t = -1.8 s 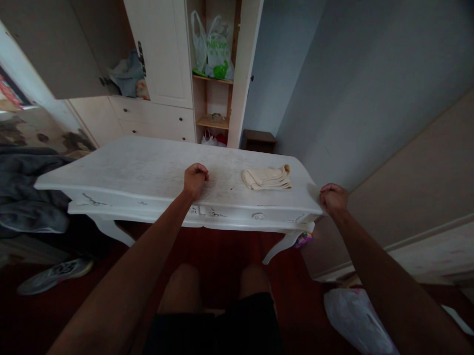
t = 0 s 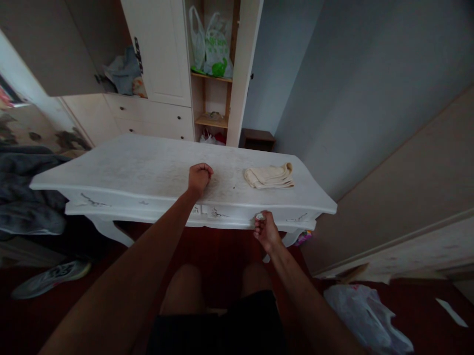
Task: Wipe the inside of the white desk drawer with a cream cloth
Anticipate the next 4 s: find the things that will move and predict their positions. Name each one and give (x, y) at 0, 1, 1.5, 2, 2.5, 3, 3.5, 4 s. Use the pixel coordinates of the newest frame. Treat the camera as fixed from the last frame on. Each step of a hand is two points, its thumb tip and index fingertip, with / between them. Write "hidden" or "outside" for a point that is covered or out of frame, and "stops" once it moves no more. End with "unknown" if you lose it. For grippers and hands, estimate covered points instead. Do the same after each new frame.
cream cloth: (269, 177) (269, 177) (269, 177) (269, 177) (264, 177) (265, 177) (263, 174) (273, 222)
white desk drawer: (260, 215) (265, 267) (264, 271) (261, 267) stops
right hand: (262, 213)/(258, 219) (270, 311)/(270, 324) (268, 323)/(268, 335) unknown

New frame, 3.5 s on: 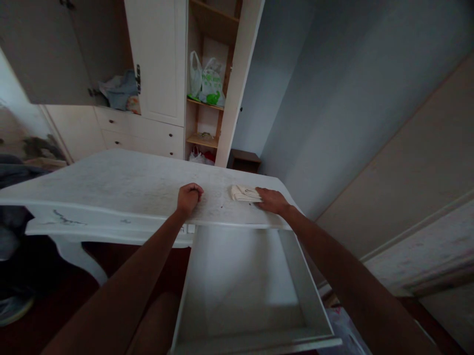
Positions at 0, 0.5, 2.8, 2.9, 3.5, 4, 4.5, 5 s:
cream cloth: (248, 194) (257, 241) (206, 260) (206, 272) (197, 333) (213, 311) (211, 280) (232, 308)
white desk drawer: (244, 288) (244, 288) (253, 286) (254, 286) (254, 287) (254, 284) (256, 285) (252, 287)
left hand: (196, 196)/(202, 193) (196, 196)/(201, 193) (158, 348)/(168, 329) (156, 352)/(167, 330) outside/(171, 327) outside/(172, 328) (168, 352)/(176, 331) (168, 353)/(174, 334)
right hand: (258, 203)/(254, 192) (269, 246)/(258, 239) (204, 251)/(204, 229) (203, 260)/(202, 236) (208, 342)/(187, 335) (216, 306)/(204, 296) (202, 292)/(195, 285) (232, 327)/(236, 333)

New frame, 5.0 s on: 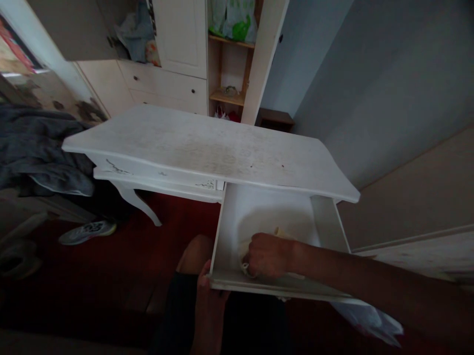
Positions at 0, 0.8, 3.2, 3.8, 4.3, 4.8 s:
cream cloth: (259, 254) (342, 270) hidden (246, 252) (276, 243) (254, 248)
left hand: (207, 273)/(210, 262) (202, 237)/(206, 232) (211, 272)/(212, 266) unknown
right hand: (258, 267)/(262, 272) (321, 253)/(310, 247) unknown

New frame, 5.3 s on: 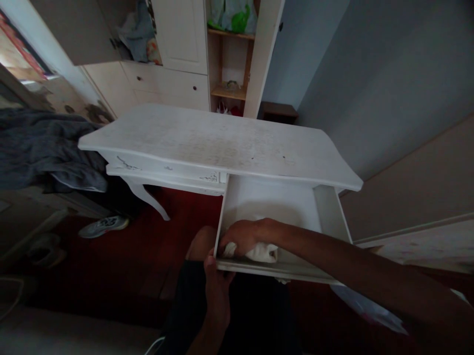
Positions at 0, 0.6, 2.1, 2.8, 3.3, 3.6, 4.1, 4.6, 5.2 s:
cream cloth: (253, 251) (270, 237) (355, 275) (319, 209) (274, 215) (234, 202) (230, 238) (239, 252) (219, 198)
white desk drawer: (281, 231) (282, 232) (272, 230) (275, 231) (278, 232) (280, 231) stops
left hand: (209, 255)/(218, 244) (210, 257)/(215, 250) (213, 256)/(215, 260) unknown
right hand: (237, 257)/(219, 257) (255, 232)/(232, 223) (325, 249)/(320, 244) (318, 193)/(313, 189) (279, 202)/(275, 194) (236, 193)/(235, 183) (237, 247)/(232, 242) (255, 249)/(234, 250) (223, 209)/(211, 207)

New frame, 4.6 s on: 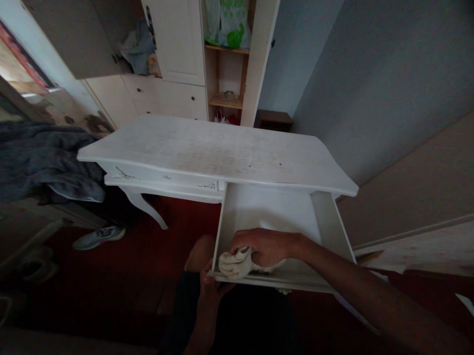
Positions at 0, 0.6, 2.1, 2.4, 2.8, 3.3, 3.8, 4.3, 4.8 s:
cream cloth: (238, 262) (217, 207) (400, 309) (385, 305) (364, 239) (344, 203) (353, 232) (373, 290) (349, 279)
white desk drawer: (281, 238) (277, 241) (275, 239) (287, 242) (289, 243) (287, 240) (285, 237) (284, 235) (296, 237)
left hand: (208, 269)/(214, 263) (210, 269)/(214, 262) (220, 267)/(224, 259) (268, 291)/(268, 286) (280, 283)/(276, 283) unknown
right hand: (254, 258)/(233, 261) (222, 218)/(210, 216) (406, 308)/(384, 282) (401, 305)/(393, 281) (373, 240)/(378, 231) (341, 209)/(352, 201) (354, 245)/(343, 221) (371, 293)/(360, 272) (345, 279)/(338, 270)

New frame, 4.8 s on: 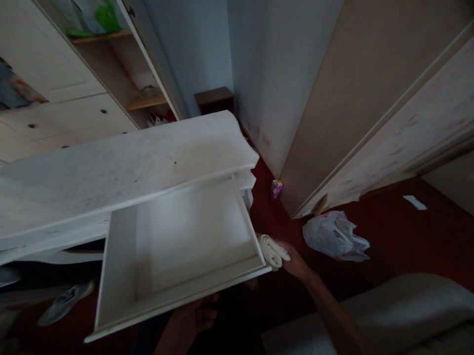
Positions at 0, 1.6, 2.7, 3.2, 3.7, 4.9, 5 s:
cream cloth: (273, 252) (91, 286) (39, 260) (97, 261) hidden (104, 265) (94, 302)
white desk drawer: (181, 251) (96, 299) hidden hidden (182, 254) (175, 257) (175, 259)
right hand: (268, 255)/(264, 248) (66, 262)/(112, 230) unknown

